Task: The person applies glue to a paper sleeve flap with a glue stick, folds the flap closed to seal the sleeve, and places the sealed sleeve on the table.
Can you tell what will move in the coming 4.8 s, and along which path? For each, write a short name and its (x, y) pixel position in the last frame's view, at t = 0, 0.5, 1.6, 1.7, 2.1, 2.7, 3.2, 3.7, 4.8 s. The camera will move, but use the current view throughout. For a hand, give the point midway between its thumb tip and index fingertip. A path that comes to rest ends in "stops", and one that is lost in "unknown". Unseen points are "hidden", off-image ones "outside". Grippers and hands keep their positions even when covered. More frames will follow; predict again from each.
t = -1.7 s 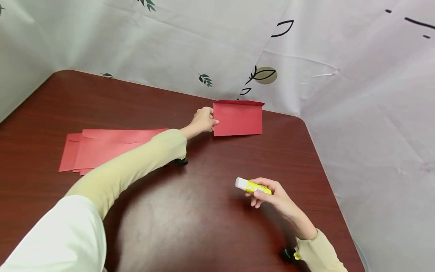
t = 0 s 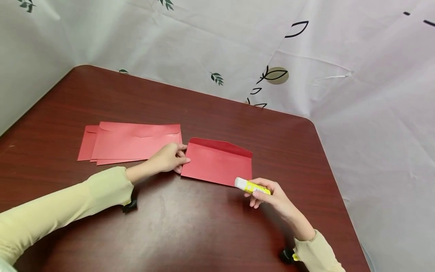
yellow glue stick: (253, 187) (252, 179) (254, 153) (253, 153) (254, 155) (251, 152) (248, 152) (241, 151) (220, 147)
left hand: (184, 154) (193, 163) (203, 184) stops
right hand: (247, 192) (246, 182) (251, 151) (251, 150) (252, 151) (249, 149) (246, 149) (239, 148) (217, 144)

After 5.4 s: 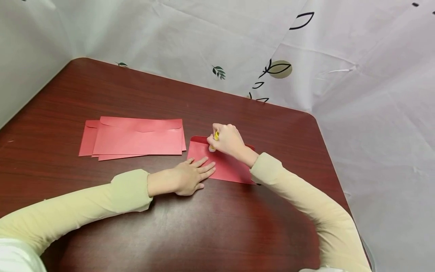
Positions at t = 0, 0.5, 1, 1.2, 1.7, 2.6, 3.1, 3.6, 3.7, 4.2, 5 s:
yellow glue stick: (215, 141) (205, 139) (195, 137) (193, 137) (197, 137) (219, 143) (237, 146) (251, 148) (253, 148) (259, 150) (264, 136)
right hand: (212, 137) (201, 134) (190, 133) (189, 133) (193, 134) (215, 140) (234, 144) (249, 146) (251, 147) (257, 148) (265, 134)

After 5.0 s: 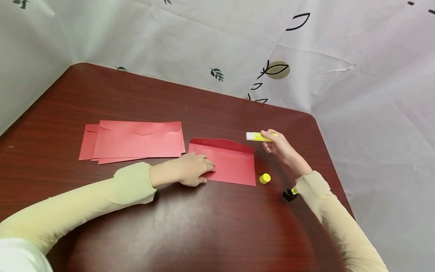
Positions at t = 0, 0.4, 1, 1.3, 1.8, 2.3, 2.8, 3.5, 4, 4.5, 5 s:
yellow glue stick: (262, 137) (249, 128) (242, 133) (239, 138) (233, 142) (229, 144) (228, 145) (228, 146) (232, 147) (243, 148) (245, 147)
left hand: (208, 177) (217, 151) (212, 153) (212, 157) (216, 166) (218, 168) (218, 169) (215, 168) (206, 165) (201, 165) (195, 162)
right hand: (263, 135) (248, 127) (240, 132) (238, 137) (230, 144) (226, 145) (225, 146) (226, 147) (231, 148) (243, 150) (244, 148)

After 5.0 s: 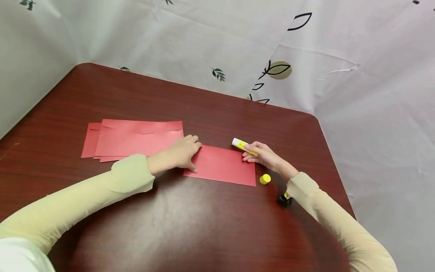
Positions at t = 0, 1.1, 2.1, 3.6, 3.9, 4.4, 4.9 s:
red paper envelope: (221, 165) (221, 163) (182, 139) (144, 145) stops
yellow glue stick: (245, 147) (262, 142) (262, 147) (247, 148) (237, 144) (234, 149) (229, 146)
left hand: (195, 161) (196, 157) (147, 119) (168, 123) (219, 140) (231, 146) (225, 144)
right hand: (244, 148) (264, 144) (265, 150) (249, 154) (238, 150) (239, 152) (231, 158)

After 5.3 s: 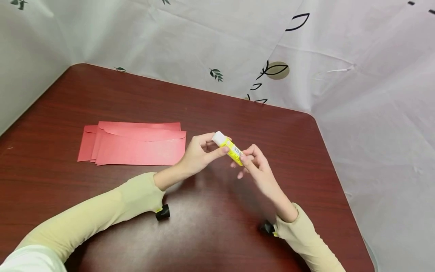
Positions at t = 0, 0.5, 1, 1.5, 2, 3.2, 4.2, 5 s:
yellow glue stick: (230, 149) (228, 148) (228, 148) (220, 154) (215, 155) (218, 158) (221, 159) (259, 158)
yellow glue stick cap: (265, 181) (265, 181) (265, 181) (265, 181) (263, 180) (240, 165) (243, 165) (271, 152)
left hand: (227, 147) (225, 146) (226, 148) (222, 156) (218, 159) (223, 161) (228, 165) (221, 153)
right hand: (237, 158) (236, 157) (238, 158) (255, 179) (258, 179) (234, 161) (235, 164) (262, 149)

